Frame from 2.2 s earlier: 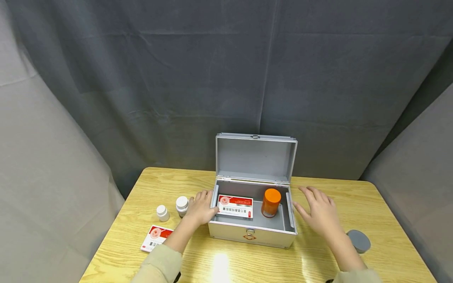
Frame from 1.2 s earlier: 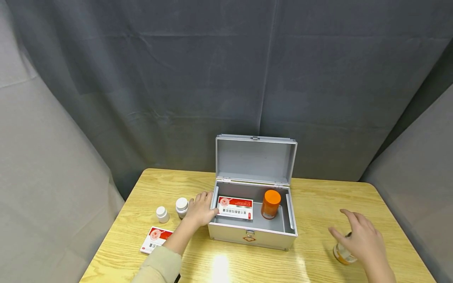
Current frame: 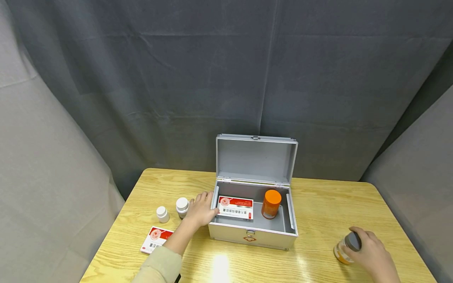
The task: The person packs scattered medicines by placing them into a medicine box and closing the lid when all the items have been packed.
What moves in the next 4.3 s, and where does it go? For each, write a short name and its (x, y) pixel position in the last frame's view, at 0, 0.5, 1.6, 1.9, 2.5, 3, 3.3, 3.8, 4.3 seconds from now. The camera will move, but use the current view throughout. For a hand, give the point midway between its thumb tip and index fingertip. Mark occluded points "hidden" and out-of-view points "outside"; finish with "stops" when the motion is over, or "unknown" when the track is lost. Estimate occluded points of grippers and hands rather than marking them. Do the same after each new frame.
clear pill bottle with gray lid: (350, 247) (350, 246) (349, 246) (346, 244) (344, 235) (342, 227) (339, 219) (330, 207) (319, 197)
right hand: (347, 234) (351, 235) (352, 233) (350, 231) (350, 223) (348, 215) (345, 208) (337, 195) (327, 188)

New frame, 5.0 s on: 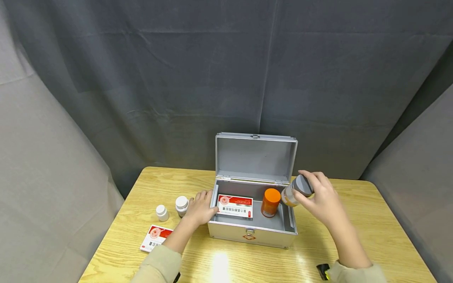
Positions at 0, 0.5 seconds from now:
clear pill bottle with gray lid: (297, 191) (282, 195)
right hand: (302, 181) (287, 184)

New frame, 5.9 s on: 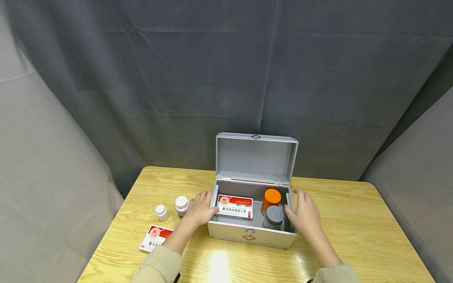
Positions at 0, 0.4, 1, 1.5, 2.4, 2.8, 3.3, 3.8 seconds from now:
right hand: (295, 196) (295, 204) stops

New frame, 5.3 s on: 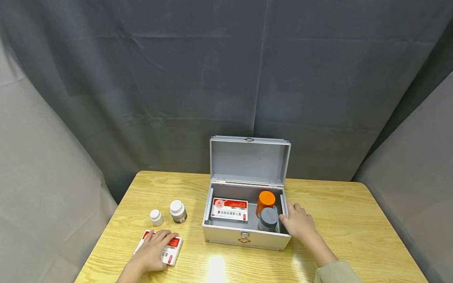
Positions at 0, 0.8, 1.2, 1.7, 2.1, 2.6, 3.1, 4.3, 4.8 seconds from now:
red and white medicine carton: (158, 248) (158, 247) (162, 247) (167, 240) (169, 234) (177, 225) (187, 219) (207, 202) (218, 199)
left hand: (180, 246) (180, 244) (183, 243) (188, 236) (191, 227) (197, 220) (207, 215) (228, 198) (239, 196)

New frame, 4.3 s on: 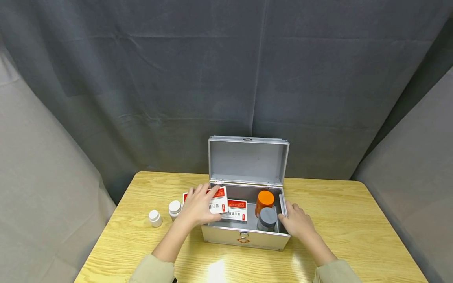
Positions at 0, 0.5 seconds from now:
red and white medicine carton: (206, 202) (217, 199)
left hand: (227, 198) (238, 196)

